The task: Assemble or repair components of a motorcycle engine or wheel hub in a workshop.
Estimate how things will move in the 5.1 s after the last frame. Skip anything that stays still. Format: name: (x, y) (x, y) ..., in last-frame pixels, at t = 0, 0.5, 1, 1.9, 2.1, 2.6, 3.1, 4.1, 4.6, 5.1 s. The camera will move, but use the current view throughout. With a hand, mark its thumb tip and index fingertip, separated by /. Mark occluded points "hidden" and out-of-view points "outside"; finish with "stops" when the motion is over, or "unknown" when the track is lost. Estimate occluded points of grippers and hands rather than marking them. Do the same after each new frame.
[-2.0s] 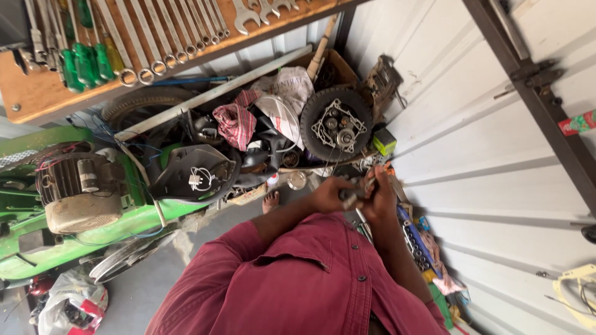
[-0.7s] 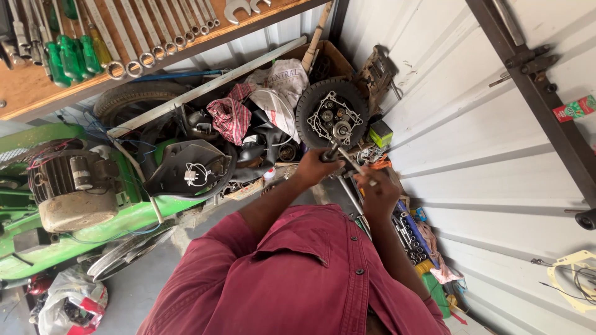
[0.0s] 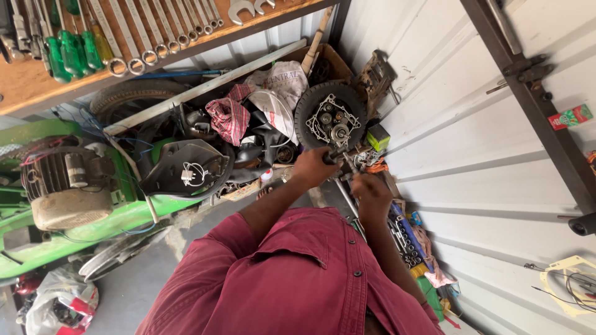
black puller tool with T-handle: (335, 156) (347, 182) (343, 168) (338, 167) (339, 169) (337, 178) (340, 173) (333, 173) (334, 171) (337, 175)
left hand: (340, 165)/(332, 160) (351, 194)/(348, 183) (342, 178)/(339, 167) (334, 172)/(330, 164) (333, 172)/(332, 165) (332, 185)/(333, 174) (334, 177)/(331, 171) (324, 175)/(325, 169) (324, 172)/(328, 166) (332, 180)/(333, 172)
right hand: (356, 183)/(354, 178) (378, 172)/(375, 178) (355, 178)/(359, 181) (368, 181)/(356, 189) (361, 178)/(357, 188) (375, 171)/(363, 179) (354, 176)/(352, 188) (370, 180)/(358, 186) (374, 182)/(360, 187) (379, 176)/(366, 178)

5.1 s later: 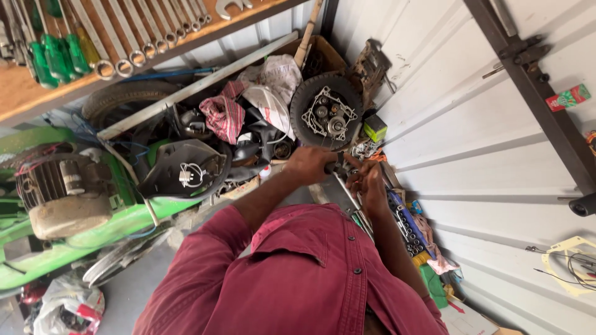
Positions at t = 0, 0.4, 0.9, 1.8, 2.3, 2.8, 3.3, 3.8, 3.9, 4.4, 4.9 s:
left hand: (330, 173)/(331, 165) (327, 177)/(327, 167) (328, 161)/(329, 154) (323, 177)/(324, 173) (322, 170)/(321, 165) (335, 179)/(331, 165) (321, 160)/(329, 154) (338, 177)/(334, 165) (333, 181)/(337, 169) (343, 168)/(336, 160) (327, 175)/(318, 170)
right hand: (377, 167)/(365, 170) (378, 166)/(359, 170) (362, 167)/(348, 171) (349, 166)/(352, 167) (361, 174)/(357, 177) (372, 166)/(360, 169) (361, 173)/(342, 187) (354, 164)/(353, 167) (353, 168)/(350, 155) (351, 163)/(354, 168) (336, 174)/(336, 176)

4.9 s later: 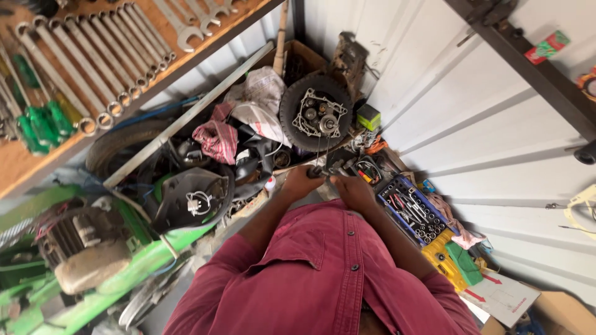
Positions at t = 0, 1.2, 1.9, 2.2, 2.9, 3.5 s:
black puller tool with T-handle: (319, 171) (297, 149) (335, 180) (350, 185) (480, 116) (525, 81)
left hand: (324, 180)/(315, 177) (301, 157)/(298, 146) (342, 191)/(334, 190) (356, 198)/(356, 184) (486, 121)/(482, 111) (534, 85)/(529, 82)
right hand: (333, 178)/(333, 180) (304, 171)/(314, 176) (349, 186)/(363, 173) (363, 193)/(356, 189) (414, 211)/(421, 203) (421, 234)/(423, 232)

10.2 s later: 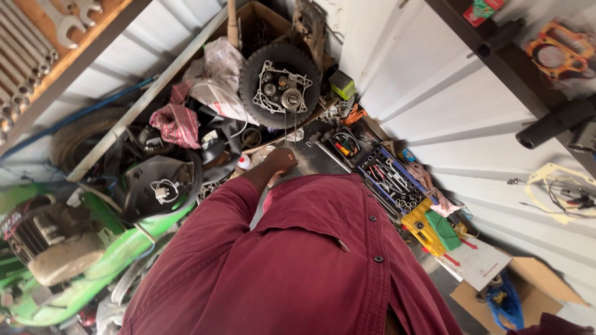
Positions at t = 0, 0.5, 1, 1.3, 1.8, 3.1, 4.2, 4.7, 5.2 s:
dark puller tool with sliding steel bar: hidden hidden outside outside (327, 84) (254, 139) (254, 129) stops
left hand: (297, 164)/(293, 162) (367, 62)/(363, 62) outside outside (318, 67)/(322, 97) (244, 130)/(250, 123) (239, 114)/(249, 114) (242, 125)/(247, 133) (243, 128)/(252, 130)

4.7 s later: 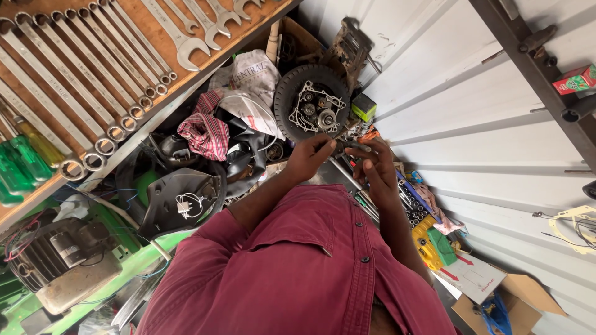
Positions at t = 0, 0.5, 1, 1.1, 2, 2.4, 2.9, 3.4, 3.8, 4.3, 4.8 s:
dark puller tool with sliding steel bar: (343, 147) (348, 148) (350, 154) (348, 160) (349, 144) (352, 146) (348, 145) (347, 143) (342, 142) (344, 141) (337, 152)
left hand: (332, 143)/(331, 150) (337, 147)/(340, 149) (338, 156)/(337, 155) (339, 160)/(338, 160) (340, 146)/(340, 135) (340, 149)/(346, 145) (341, 146)/(343, 137) (338, 145)/(340, 138) (336, 143)/(339, 135) (339, 145)/(340, 132) (343, 159)/(338, 151)
right hand: (367, 160)/(365, 142) (379, 161)/(361, 144) (381, 160)/(373, 135) (381, 154)/(376, 132) (390, 165)/(372, 143) (379, 155)/(370, 132) (400, 163)/(389, 127) (403, 162)/(388, 128) (379, 158)/(363, 141) (360, 162)/(362, 149) (352, 162)/(358, 149)

